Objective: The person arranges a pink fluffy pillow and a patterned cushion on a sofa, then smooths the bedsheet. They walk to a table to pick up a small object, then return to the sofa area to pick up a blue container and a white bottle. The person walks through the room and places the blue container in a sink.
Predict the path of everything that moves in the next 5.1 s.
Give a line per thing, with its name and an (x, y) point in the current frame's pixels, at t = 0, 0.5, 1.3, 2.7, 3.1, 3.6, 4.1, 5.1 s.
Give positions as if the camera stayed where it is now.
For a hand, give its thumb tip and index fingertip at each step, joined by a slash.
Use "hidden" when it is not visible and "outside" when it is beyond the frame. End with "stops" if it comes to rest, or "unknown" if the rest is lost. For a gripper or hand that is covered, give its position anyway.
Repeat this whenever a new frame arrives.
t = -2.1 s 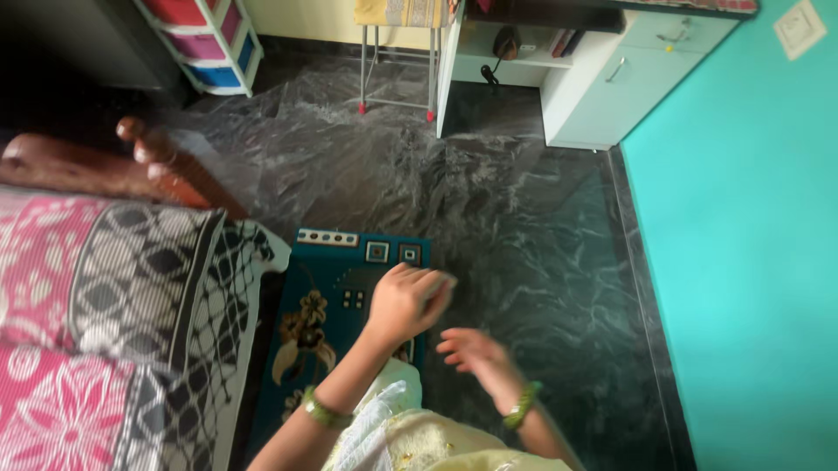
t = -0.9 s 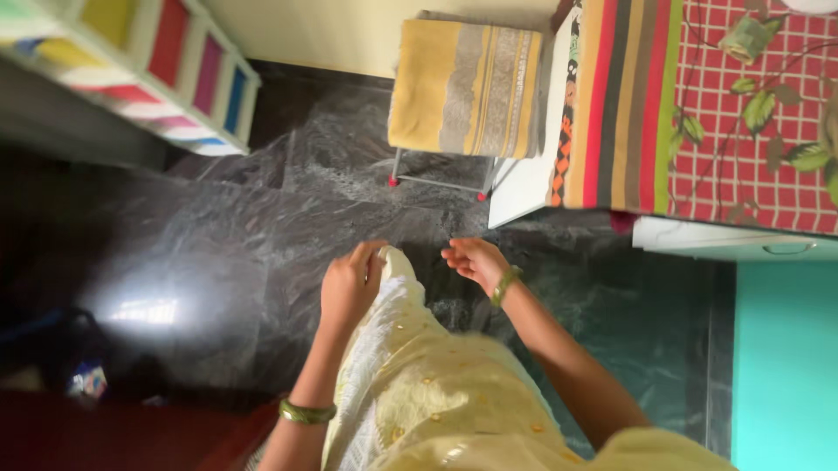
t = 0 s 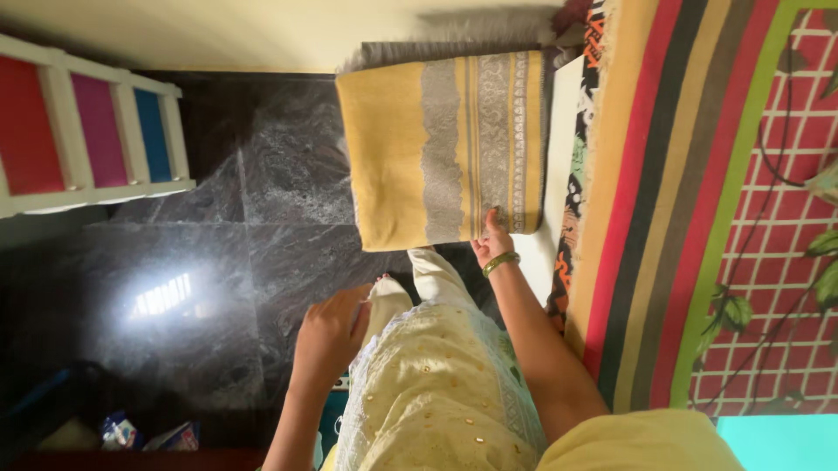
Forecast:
stool covered with yellow cloth: (443, 150) (427, 136) (378, 123) stops
bunch of banknotes: (826, 183) (826, 183) (826, 183) (810, 246) (817, 252) (812, 248) (703, 294) outside
left hand: (366, 307)/(365, 294) (394, 303)/(404, 284) (433, 402)/(445, 398) (831, 260)/(812, 249) (810, 246)/(792, 243) outside/(831, 253) (719, 346)/(715, 315) outside
right hand: (492, 209)/(481, 211) (478, 202)/(471, 207) (662, 367)/(658, 342) outside outside outside (816, 269)/(813, 256) outside

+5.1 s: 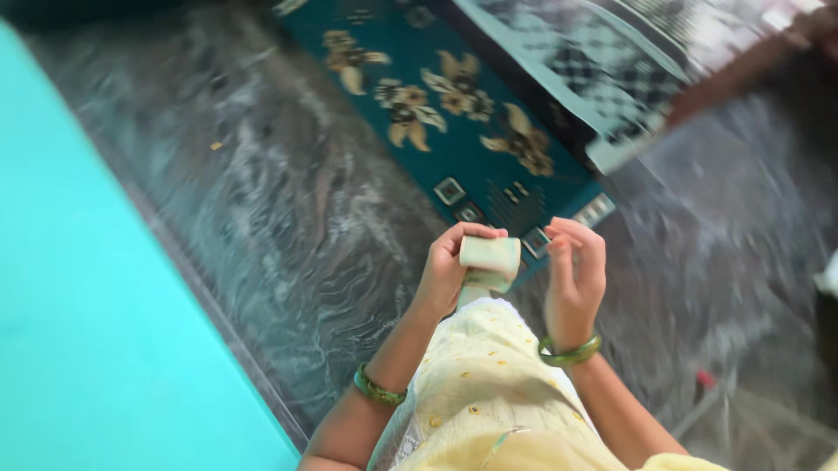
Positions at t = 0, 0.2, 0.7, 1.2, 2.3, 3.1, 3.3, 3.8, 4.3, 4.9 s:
bunch of banknotes: (488, 259) (449, 205) (355, 25) outside hidden hidden hidden hidden hidden hidden
left hand: (485, 243)/(493, 237) (439, 197)/(449, 196) (353, 47)/(349, 39) outside outside outside outside outside outside outside
right hand: (559, 240)/(559, 227) (474, 186)/(454, 184) (369, 20)/(363, 13) outside outside outside outside outside outside outside

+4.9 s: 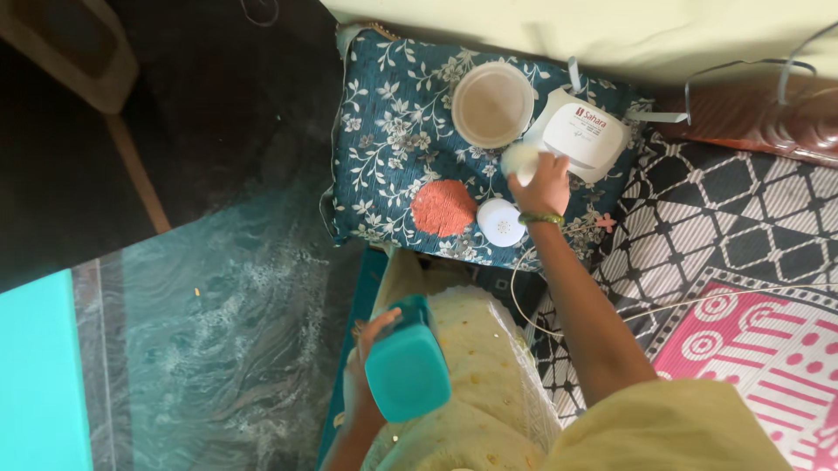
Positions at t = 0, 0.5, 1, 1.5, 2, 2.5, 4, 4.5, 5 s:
teal bottle with square lid: (406, 362) (373, 340) (374, 339) (370, 340) (363, 331) (333, 335) (397, 334) (473, 365) (504, 370)
small white bottle with flat cap: (522, 162) (502, 86) (509, 90) stops
small jar with gold lid: hidden hidden (535, 223) (538, 182) (504, 148) stops
white talcum powder bottle: (500, 222) (500, 222) (500, 222) (500, 222) (488, 211) (420, 89) (438, 94) stops
white charger with cable: (655, 310) (655, 310) (655, 310) (655, 310) (655, 310) (655, 310) (655, 310) (667, 288) outside
left hand: (416, 358)/(387, 317) (380, 329)/(348, 292) (381, 331)/(353, 287) (372, 333)/(343, 286) (357, 329)/(322, 283) (337, 328)/(301, 289) (413, 336)/(406, 288) (493, 382)/(510, 326) (526, 394)/(552, 336)
right hand: (510, 176)/(540, 156) (493, 127)/(528, 60) (529, 241)/(548, 210) (538, 194)/(561, 167) (480, 230)/(509, 190) (425, 116)/(435, 54) (553, 256)/(561, 251) (548, 294)/(549, 306) outside

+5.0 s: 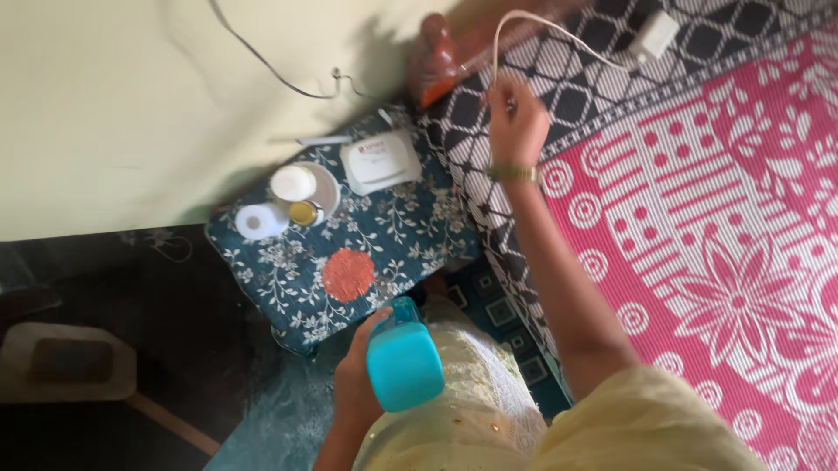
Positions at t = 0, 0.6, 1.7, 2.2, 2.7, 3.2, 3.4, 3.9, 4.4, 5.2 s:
teal bottle with square lid: (403, 358) (380, 355) (383, 376) outside outside outside outside outside outside outside
white charger with cable: (653, 35) (480, 92) stops
left hand: (410, 363)/(383, 312) (387, 356)/(351, 314) (397, 384)/(364, 339) outside outside outside outside outside outside outside
right hand: (494, 85)/(491, 85) (452, 214)/(454, 212) (492, 191)/(486, 192) outside outside outside outside outside outside outside

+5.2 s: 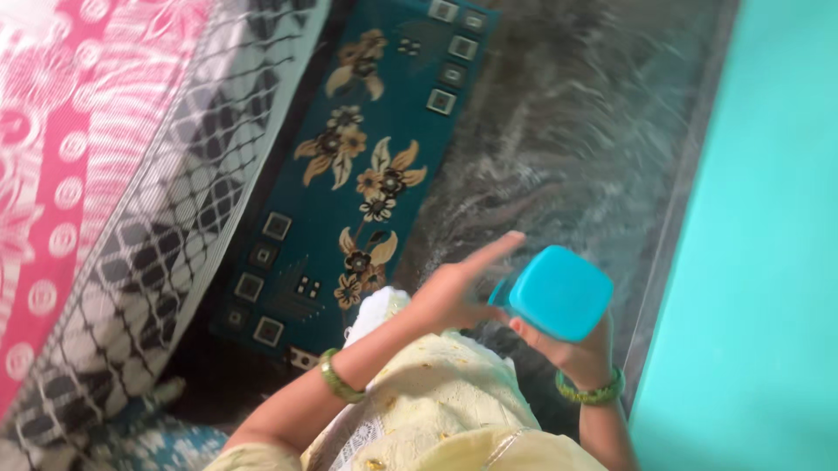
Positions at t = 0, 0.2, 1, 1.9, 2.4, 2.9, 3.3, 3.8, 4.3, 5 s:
bunch of banknotes: hidden hidden (279, 129) (173, 143) (123, 369) outside outside hidden hidden hidden
teal bottle with square lid: (554, 293) (528, 217) outside (167, 18) (52, 243) outside outside outside outside (48, 418)
left hand: (497, 315)/(514, 239) (397, 206)/(406, 199) (279, 88)/(298, 90) (137, 138)/(161, 136) (95, 373)/(108, 361) outside outside outside outside (85, 433)/(11, 397)
right hand: (521, 327)/(539, 300) (496, 256)/(511, 222) outside (179, 56)/outside (88, 271)/(38, 243) outside outside outside outside (58, 461)/(6, 390)

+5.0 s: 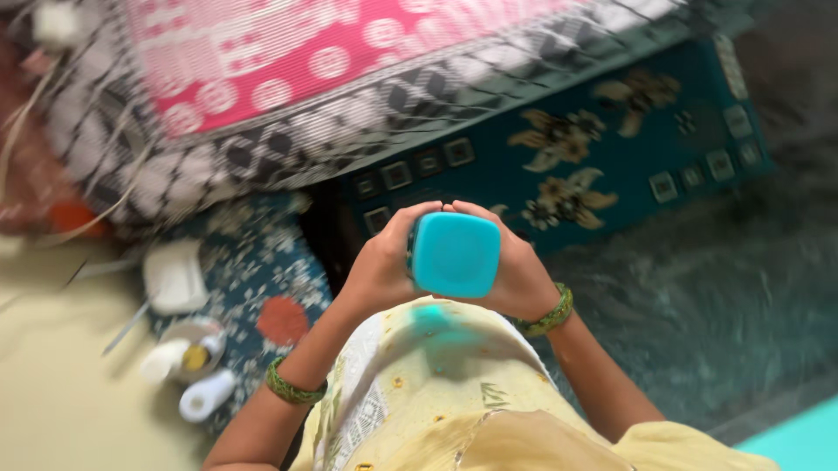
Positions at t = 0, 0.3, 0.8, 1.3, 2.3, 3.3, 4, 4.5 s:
teal bottle with square lid: (453, 254) (631, 296) (709, 382) (809, 452) outside outside outside outside
left hand: (449, 283)/(435, 208) (609, 322)/(625, 253) (678, 395)/(737, 354) (786, 445)/outside outside outside outside outside
right hand: (440, 296)/(456, 208) (600, 322)/(664, 274) (687, 400)/(735, 399) (777, 467)/outside outside outside outside outside

